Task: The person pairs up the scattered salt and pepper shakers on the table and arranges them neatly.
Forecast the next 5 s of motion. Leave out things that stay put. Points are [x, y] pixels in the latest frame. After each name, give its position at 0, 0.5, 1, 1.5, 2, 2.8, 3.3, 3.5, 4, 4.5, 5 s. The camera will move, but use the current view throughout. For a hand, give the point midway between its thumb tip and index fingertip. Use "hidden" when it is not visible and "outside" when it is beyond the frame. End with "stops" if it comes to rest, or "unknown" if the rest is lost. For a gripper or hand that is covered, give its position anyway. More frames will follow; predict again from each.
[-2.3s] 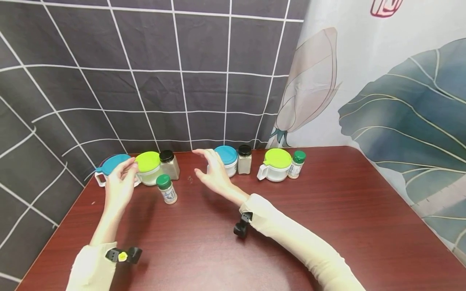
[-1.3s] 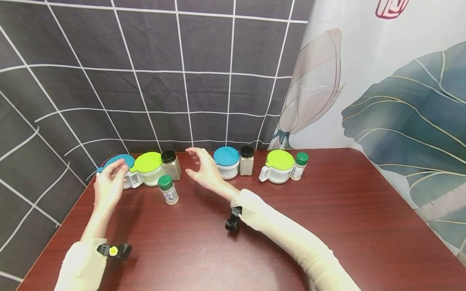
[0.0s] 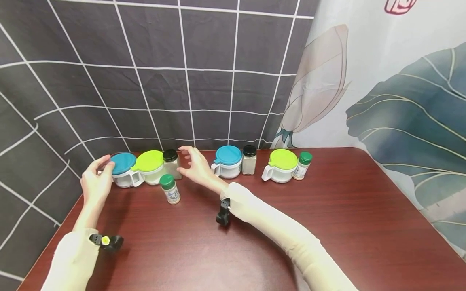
left hand: [109, 158] [102, 164] [103, 165] [104, 166] [105, 166] [105, 167] [105, 167] [104, 167] [104, 167] [102, 171] [105, 180]

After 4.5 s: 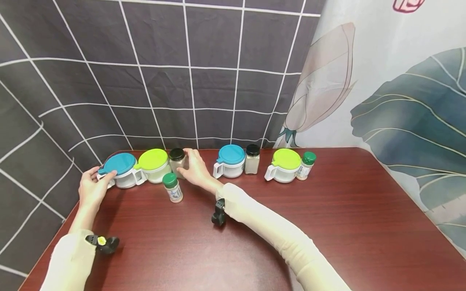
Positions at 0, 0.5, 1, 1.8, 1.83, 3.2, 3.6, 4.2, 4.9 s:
white seasoning pot with blue lid: [122, 171] [122, 171] [121, 171] [122, 171] [122, 171] [111, 173] [111, 173] [116, 175] [121, 176]
glass shaker with black cap: [178, 162] [178, 161] [179, 162] [180, 163] [180, 163] [185, 164] [187, 166] [191, 169] [196, 173]
left hand: [105, 169] [108, 178] [110, 182] [110, 182] [110, 182] [95, 187] [94, 188] [97, 190] [102, 191]
right hand: [182, 160] [181, 160] [181, 160] [182, 161] [182, 161] [187, 163] [189, 164] [192, 168] [197, 172]

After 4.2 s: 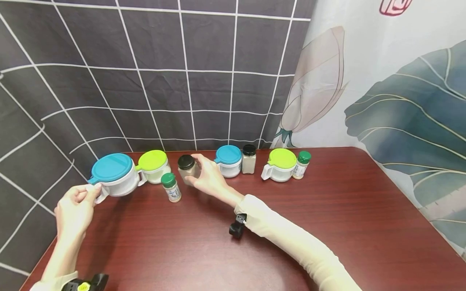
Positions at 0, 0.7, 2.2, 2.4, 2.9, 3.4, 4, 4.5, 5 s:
white seasoning pot with blue lid: [116, 175] [120, 175] [161, 186] [168, 188] [181, 191] [195, 192] [207, 193] [212, 192] [215, 193]
glass shaker with black cap: [189, 169] [194, 172] [215, 178] [218, 178] [225, 179] [231, 182] [238, 183] [243, 186] [243, 186]
left hand: [97, 190] [102, 190] [141, 199] [148, 198] [164, 199] [179, 198] [191, 199] [197, 197] [200, 198]
right hand: [190, 168] [195, 171] [216, 176] [220, 176] [227, 178] [233, 180] [241, 181] [246, 183] [246, 184]

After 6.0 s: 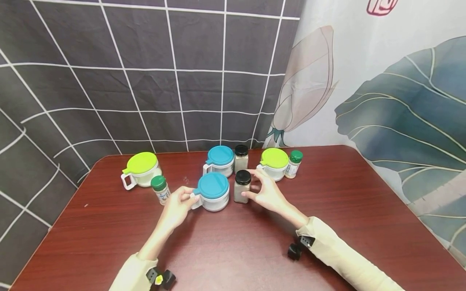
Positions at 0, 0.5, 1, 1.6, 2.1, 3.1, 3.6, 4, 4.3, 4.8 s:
white seasoning pot with blue lid: [213, 191] [217, 189] [220, 187] [222, 184] stops
left hand: [199, 196] [204, 192] [207, 190] [209, 187] [209, 186] [209, 184] [209, 184] [209, 184] [207, 183] [201, 182]
right hand: [247, 183] [249, 181] [250, 180] [252, 178] [252, 177] [252, 176] [252, 176] [252, 176] [251, 177] [250, 172]

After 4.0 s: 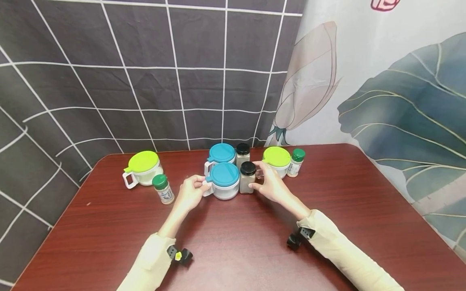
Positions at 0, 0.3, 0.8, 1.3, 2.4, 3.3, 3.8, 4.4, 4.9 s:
left hand: [211, 183] [209, 182] [202, 181] [197, 182] [166, 177] [139, 175] [130, 173] [124, 169] [127, 169]
right hand: [254, 175] [253, 176] [252, 171] [251, 168] [224, 171] [198, 178] [185, 180] [172, 182] [167, 183]

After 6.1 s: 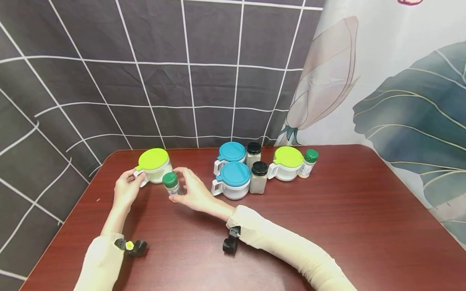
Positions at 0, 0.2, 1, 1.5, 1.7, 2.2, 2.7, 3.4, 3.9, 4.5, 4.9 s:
white seasoning pot with lime lid: [155, 166] [155, 165] [156, 167] [157, 168] [157, 169] [158, 170] [158, 171] [158, 172] [159, 172] [160, 172] [163, 174]
labeled shaker with green cap: [173, 187] [173, 187] [175, 189] [177, 191] [179, 192] [180, 193] [181, 193] [182, 194] [182, 194] [184, 195] [188, 196]
left hand: [140, 172] [140, 172] [143, 177] [143, 179] [143, 179] [144, 180] [144, 181] [143, 181] [144, 183] stops
right hand: [173, 185] [173, 185] [176, 186] [178, 188] [179, 189] [180, 190] [181, 190] [182, 192] [181, 191] [183, 192] [186, 193]

